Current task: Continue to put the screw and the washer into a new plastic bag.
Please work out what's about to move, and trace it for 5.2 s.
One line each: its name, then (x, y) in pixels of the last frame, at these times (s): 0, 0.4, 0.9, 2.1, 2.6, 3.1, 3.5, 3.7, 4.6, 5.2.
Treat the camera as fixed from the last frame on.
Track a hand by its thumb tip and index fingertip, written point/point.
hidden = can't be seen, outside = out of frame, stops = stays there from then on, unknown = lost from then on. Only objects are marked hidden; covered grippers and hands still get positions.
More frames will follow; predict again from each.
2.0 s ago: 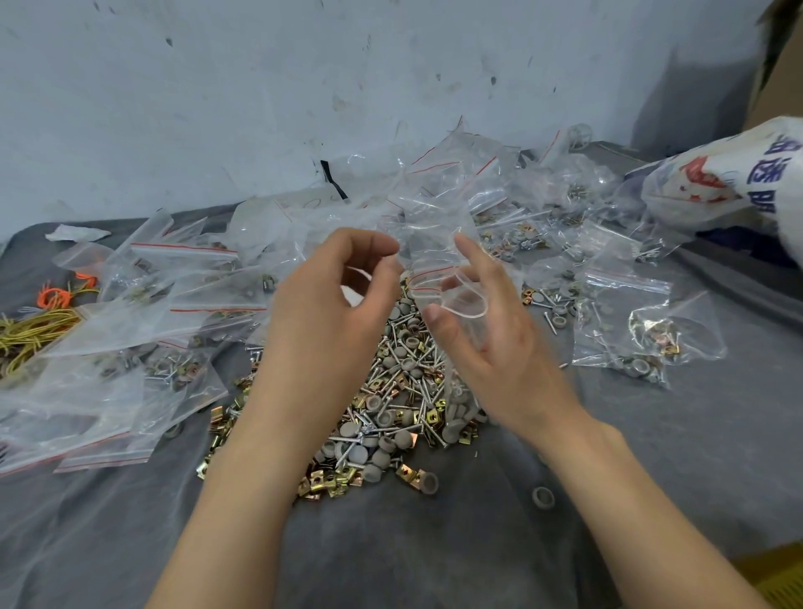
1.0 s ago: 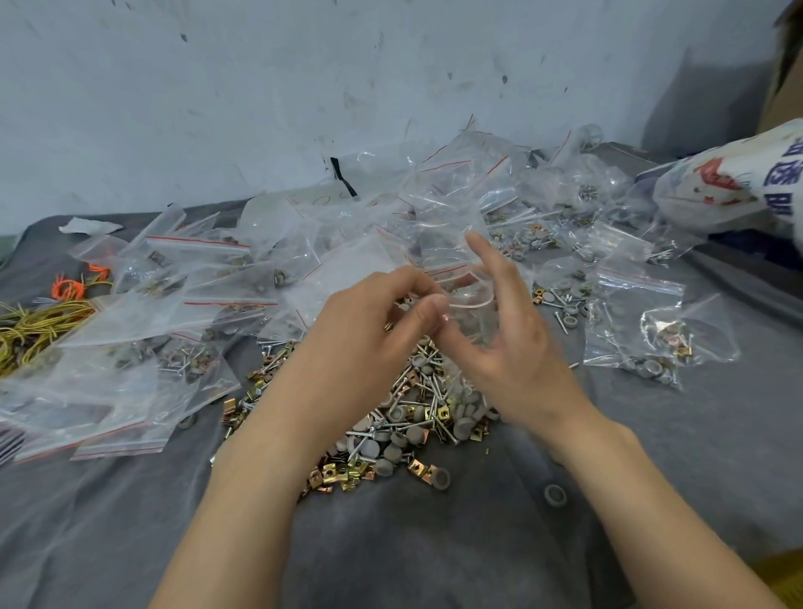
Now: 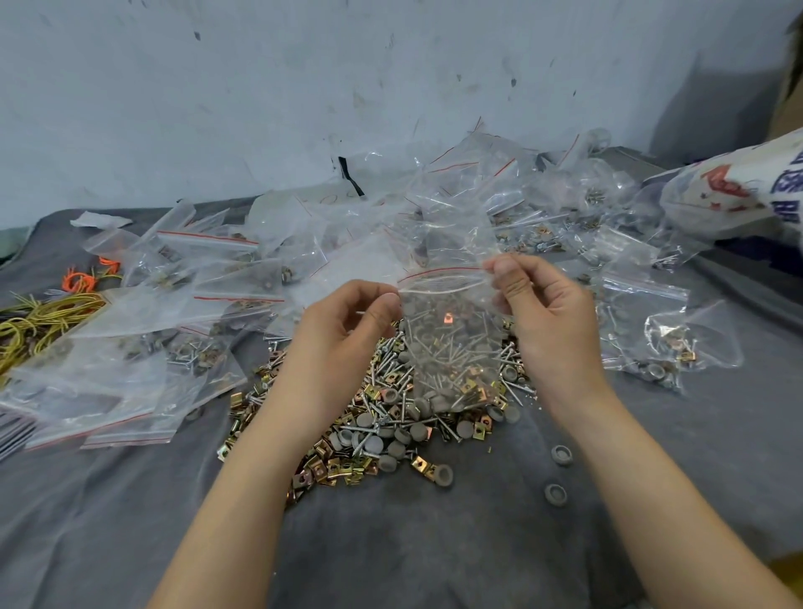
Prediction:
left hand: (397, 297)/(404, 304) (404, 287)/(410, 302) (398, 287)/(402, 303) (420, 287)/(427, 295) (428, 295)/(438, 304) (446, 292)/(453, 296) (449, 296)/(459, 299) (446, 292)/(452, 299) (445, 297)/(450, 292) (440, 293)/(446, 294)
right hand: (499, 260)/(485, 266) (501, 260)/(489, 263) (498, 261)/(483, 263) (508, 258)/(489, 259) (461, 297)/(458, 286) (460, 299)/(465, 277) (457, 298)/(461, 268) (460, 299)/(462, 267) (462, 303)/(471, 248) (470, 298)/(458, 295)

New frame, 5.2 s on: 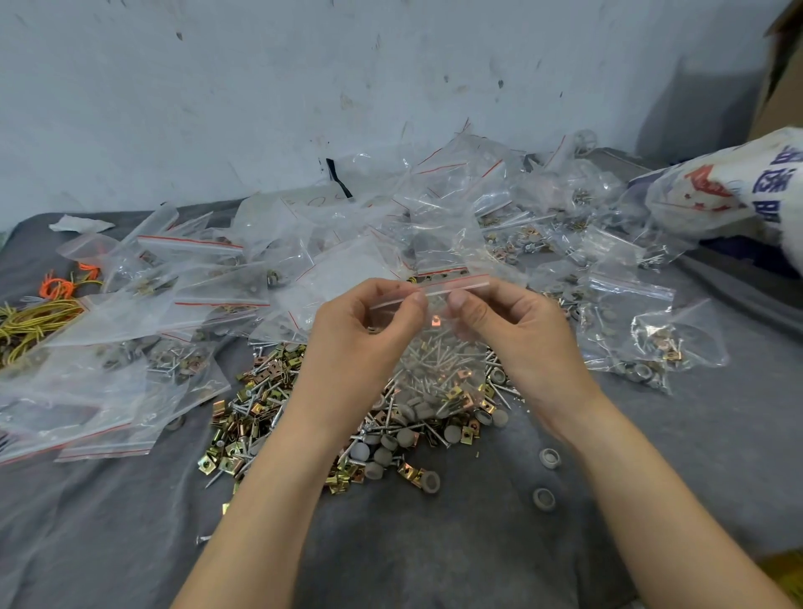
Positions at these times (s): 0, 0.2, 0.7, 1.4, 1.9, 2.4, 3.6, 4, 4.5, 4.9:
clear zip bag with screws and washers: (434, 354) (436, 355) (434, 355) (436, 358) (440, 357) (439, 355) (447, 324) (436, 348) (370, 304) (178, 244)
left hand: (424, 297)/(430, 297) (434, 301)/(440, 302) (435, 296)/(440, 293) (441, 299)/(441, 301) (446, 297)/(441, 301) (449, 295)/(447, 298) (418, 278)/(419, 247) (433, 273)/(430, 280) (342, 237)/(345, 250) (106, 234)/(104, 241)
right hand: (455, 301)/(443, 298) (455, 304)/(441, 300) (448, 306)/(434, 298) (447, 303)/(439, 296) (450, 296)/(440, 291) (453, 290)/(442, 296) (463, 259)/(458, 272) (438, 271)/(436, 282) (474, 239)/(449, 234) (442, 271)/(440, 253)

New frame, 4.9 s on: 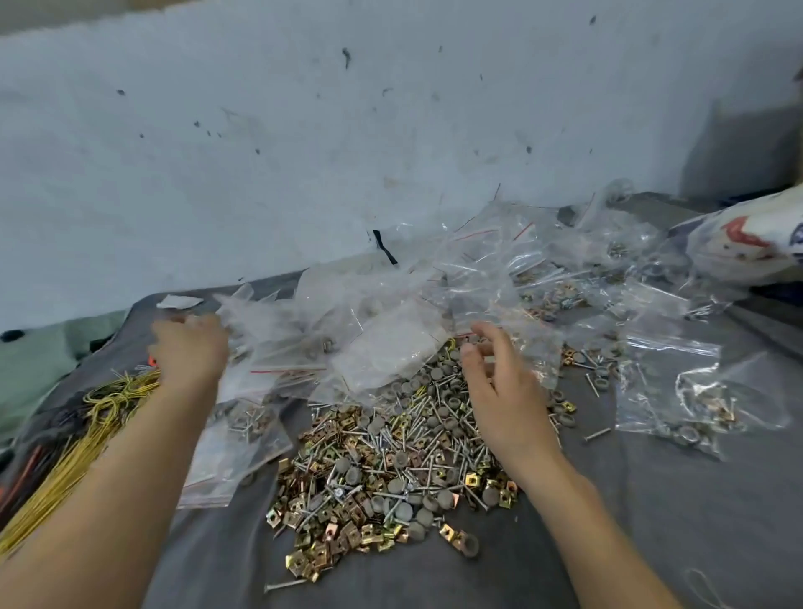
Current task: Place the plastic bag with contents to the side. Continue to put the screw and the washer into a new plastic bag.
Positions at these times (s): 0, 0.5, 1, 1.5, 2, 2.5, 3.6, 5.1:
clear zip bag with screws and washers: (253, 321) (271, 325) stops
clear zip bag with red stripe: (383, 349) (392, 349) (391, 333) (415, 358) (389, 388) (380, 392) (403, 385) (427, 453)
left hand: (204, 322)/(202, 326) (349, 377)/(347, 384) (326, 275)/(341, 284) (356, 367)/(367, 368) (397, 364)/(420, 374) (400, 385)/(412, 396) (422, 392)/(438, 400) (456, 443)/(465, 450)
right hand: (469, 343)/(469, 324) (499, 343)/(500, 320) (488, 344)/(477, 333) (471, 348)/(451, 342) (428, 398)/(428, 358) (395, 418)/(407, 376) (410, 404)/(426, 411) (436, 482)/(426, 397)

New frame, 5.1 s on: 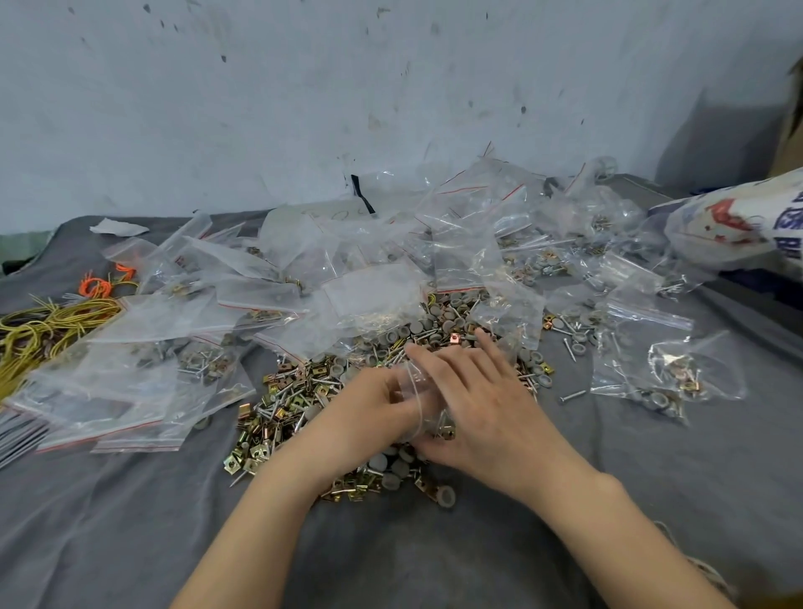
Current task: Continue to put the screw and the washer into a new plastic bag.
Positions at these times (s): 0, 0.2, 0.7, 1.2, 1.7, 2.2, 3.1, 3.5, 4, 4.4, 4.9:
clear zip bag with red stripe: (424, 399) (425, 397) (442, 396) (477, 332) (520, 311) (524, 310) (529, 308) (498, 320) (446, 351) (434, 352) (437, 351)
gray plastic washer caps: hidden hidden hidden hidden hidden hidden (417, 326) (394, 342) (357, 361) (348, 357) (347, 343)
left hand: (442, 395)/(450, 402) (453, 412)/(465, 399) (442, 389)/(460, 394) (362, 345)/(377, 340) (404, 329)/(393, 314) (456, 307)/(442, 291) (435, 323)/(409, 337) (414, 341)/(410, 335) (362, 366)/(359, 332) (357, 372)/(362, 341) (349, 345)/(354, 317)
right hand: (416, 433)/(411, 346) (417, 424)/(409, 358) (419, 413)/(419, 358) (451, 335)/(466, 297) (500, 312)/(525, 278) (509, 312)/(527, 281) (510, 308)/(524, 280) (476, 325)/(491, 291) (423, 358)/(438, 319) (410, 361)/(426, 320) (413, 362)/(430, 319)

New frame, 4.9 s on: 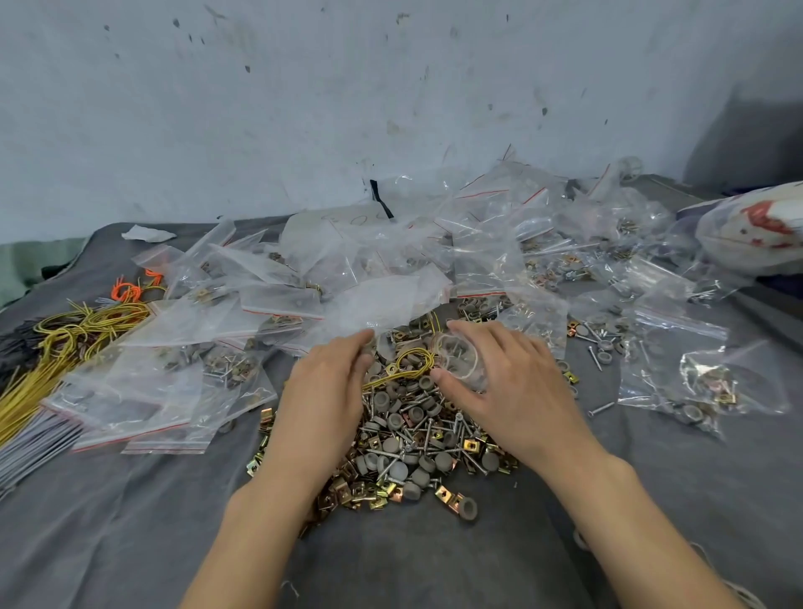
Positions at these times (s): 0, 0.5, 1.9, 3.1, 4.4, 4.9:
clear zip bag with red stripe: (458, 359) (454, 362) (455, 372) (468, 358) (536, 328) (536, 327)
gray plastic washer caps: (368, 350) (382, 345) (436, 361) hidden hidden hidden
left hand: (370, 353)/(375, 324) (389, 339)/(392, 315) (438, 356)/(452, 352) (387, 394)/(386, 387) (412, 302)/(412, 302) (412, 300)/(414, 297)
right hand: (434, 370)/(451, 327) (430, 374)/(446, 325) (431, 386)/(437, 337) (443, 365)/(455, 321) (551, 284)/(551, 257) (538, 298)/(546, 261)

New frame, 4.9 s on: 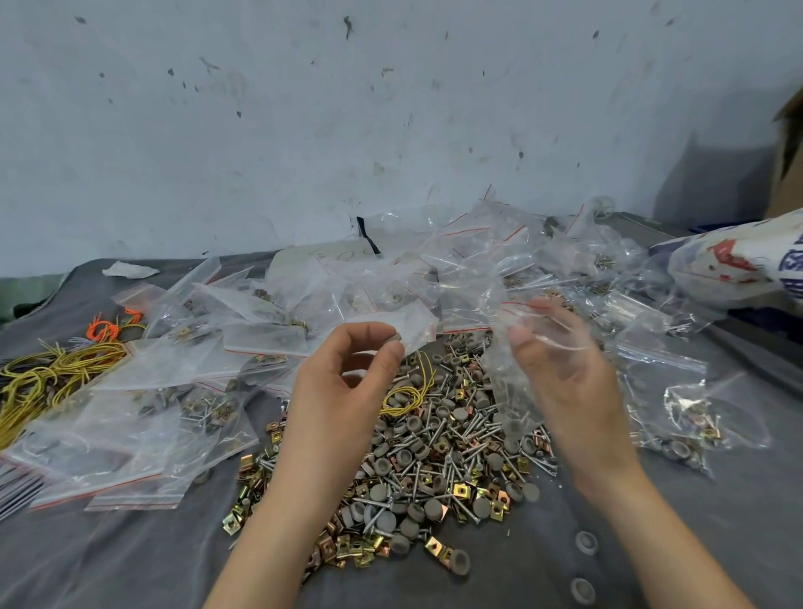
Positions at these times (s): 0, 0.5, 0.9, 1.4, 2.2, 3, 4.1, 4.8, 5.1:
clear zip bag with red stripe: (522, 367) (463, 398) (472, 384) (519, 375) (487, 375) (451, 400) (524, 371) (521, 368) (517, 369)
small metal screw: (395, 339) (449, 373) hidden hidden hidden hidden hidden hidden hidden
left hand: (398, 342)/(400, 339) (451, 378)/(461, 356) (381, 374)/(387, 351) (381, 422)/(388, 392) (377, 403)/(374, 402) (421, 377)/(432, 355) (389, 440)/(397, 422) (379, 426)/(399, 399) (378, 421)/(398, 394)
right hand: (523, 339)/(529, 301) (428, 412)/(452, 336) (439, 402)/(467, 326) (535, 328)/(536, 301) (458, 388)/(481, 322) (422, 418)/(441, 346) (547, 319)/(518, 320) (570, 310)/(539, 311) (568, 313)/(532, 309)

